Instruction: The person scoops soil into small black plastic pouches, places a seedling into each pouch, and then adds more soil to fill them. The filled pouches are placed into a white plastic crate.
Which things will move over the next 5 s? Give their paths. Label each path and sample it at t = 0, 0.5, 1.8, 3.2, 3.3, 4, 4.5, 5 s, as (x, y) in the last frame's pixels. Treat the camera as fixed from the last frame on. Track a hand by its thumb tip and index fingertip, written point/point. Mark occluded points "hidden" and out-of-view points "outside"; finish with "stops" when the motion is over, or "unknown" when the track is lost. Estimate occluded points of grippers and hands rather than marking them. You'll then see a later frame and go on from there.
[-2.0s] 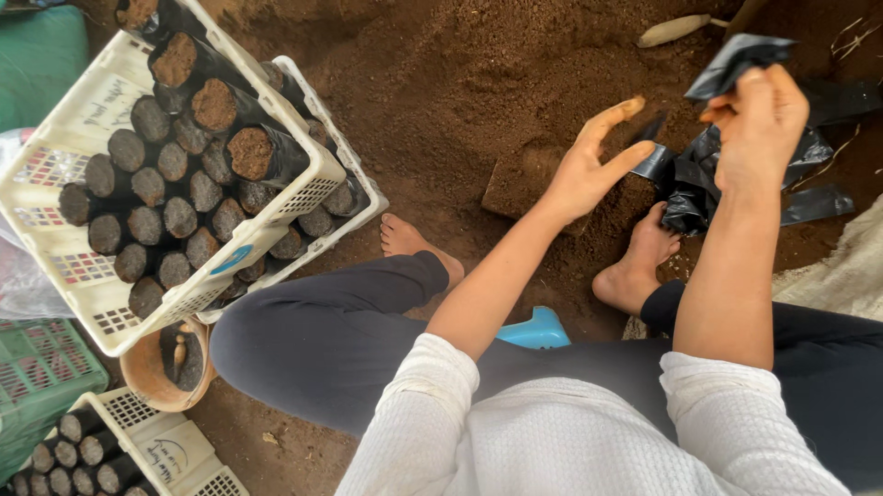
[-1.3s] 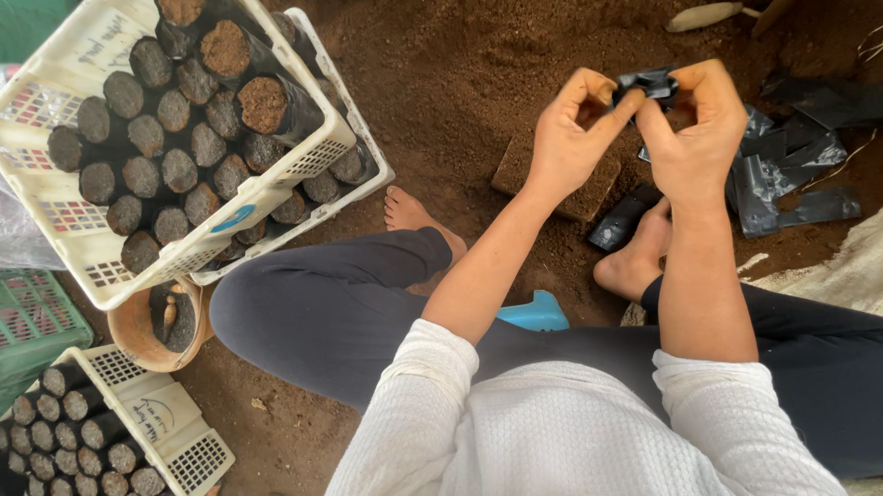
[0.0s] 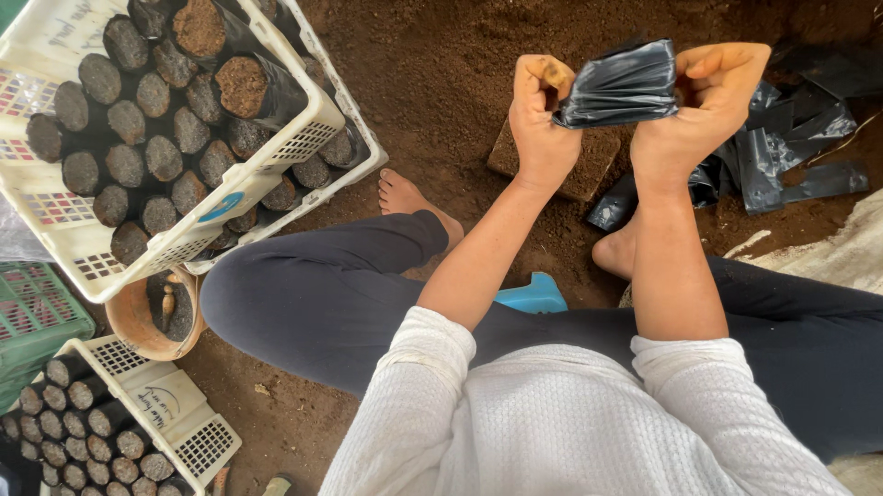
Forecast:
small black plastic pouch: (620, 87) (605, 79) (593, 83) (598, 80) (584, 70) (566, 38) (556, 19) (526, 55)
left hand: (590, 79)/(565, 76) (574, 71)/(553, 76) (568, 80)/(549, 98) (558, 82)/(574, 72) (546, 86)/(575, 71) (521, 51)/(534, 16) (537, 39)/outside (493, 69)/(516, 34)
right hand: (652, 55)/(692, 74) (627, 62)/(661, 85) (618, 68)/(644, 101) (661, 21)/(650, 31) (657, 16)/(656, 34) outside (570, 34)/(563, 16) (548, 78)/(553, 72)

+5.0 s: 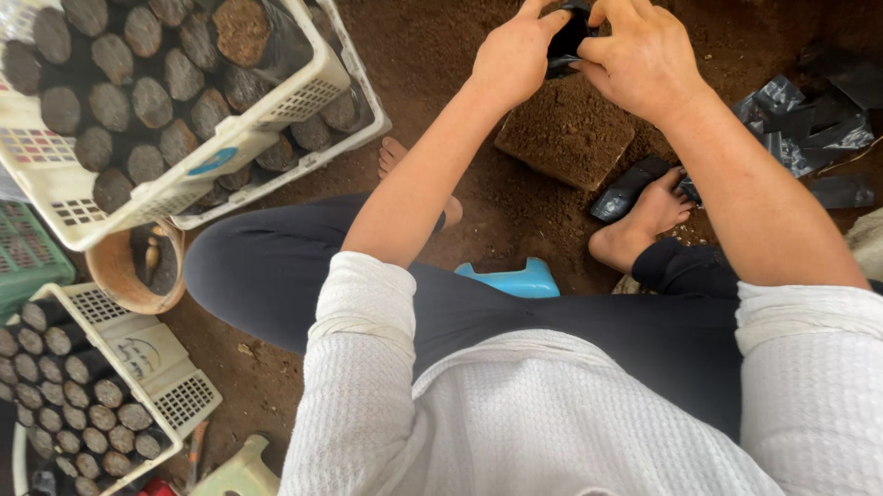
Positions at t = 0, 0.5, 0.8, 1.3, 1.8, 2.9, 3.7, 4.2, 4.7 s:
small black plastic pouch: (567, 40) (560, 64) (587, 88) (581, 104) (578, 112) (577, 75) (614, 65) (609, 64) (605, 55)
left hand: (528, 51)/(557, 17) (525, 79)/(566, 29) (556, 91)/(595, 51) (554, 91)/(590, 73) (559, 102)/(583, 76) (518, 44)/(556, 35) (519, 29)/(589, 31) (513, 26)/(594, 23) (500, 35)/(570, 12)
right hand: (588, 67)/(595, 61) (531, 148)/(524, 121) (650, 5)/outside (656, 19)/(647, 20) outside/(633, 16) (575, 73)/(578, 73) (593, 59)/(593, 60) (597, 61)/(610, 64) (594, 52)/(587, 30)

